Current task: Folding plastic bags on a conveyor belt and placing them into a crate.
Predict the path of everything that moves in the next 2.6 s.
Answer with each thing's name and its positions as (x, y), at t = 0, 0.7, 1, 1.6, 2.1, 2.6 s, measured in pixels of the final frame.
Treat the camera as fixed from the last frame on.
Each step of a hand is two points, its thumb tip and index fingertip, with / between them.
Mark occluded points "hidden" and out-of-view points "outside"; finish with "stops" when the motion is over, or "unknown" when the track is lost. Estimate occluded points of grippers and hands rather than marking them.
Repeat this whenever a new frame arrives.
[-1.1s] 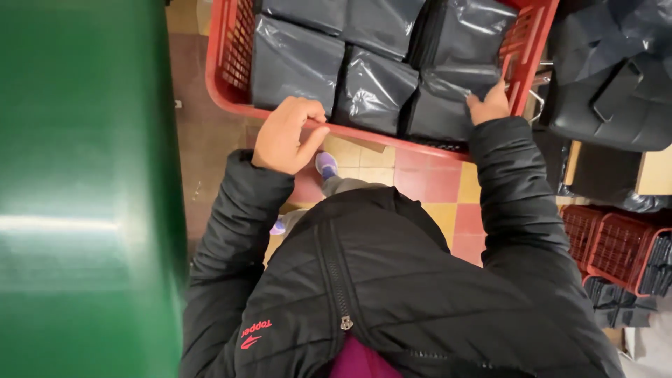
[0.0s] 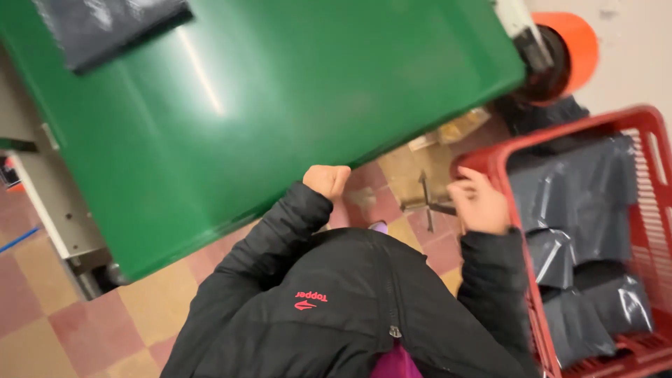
dark gray plastic bag: hidden (382, 56) (371, 56) (356, 63) (359, 72) (352, 80)
left hand: (349, 173)/(341, 179) (363, 171)/(367, 138) (358, 163)/(371, 150) (292, 16)/(289, 18) (333, 50)/(323, 35) (268, 62)/(312, 54)
right hand: (455, 189)/(467, 170) (432, 144)/(415, 149) (424, 181)/(438, 148) (414, 15)/outside (399, 26)/(407, 2) (394, 77)/(391, 74)

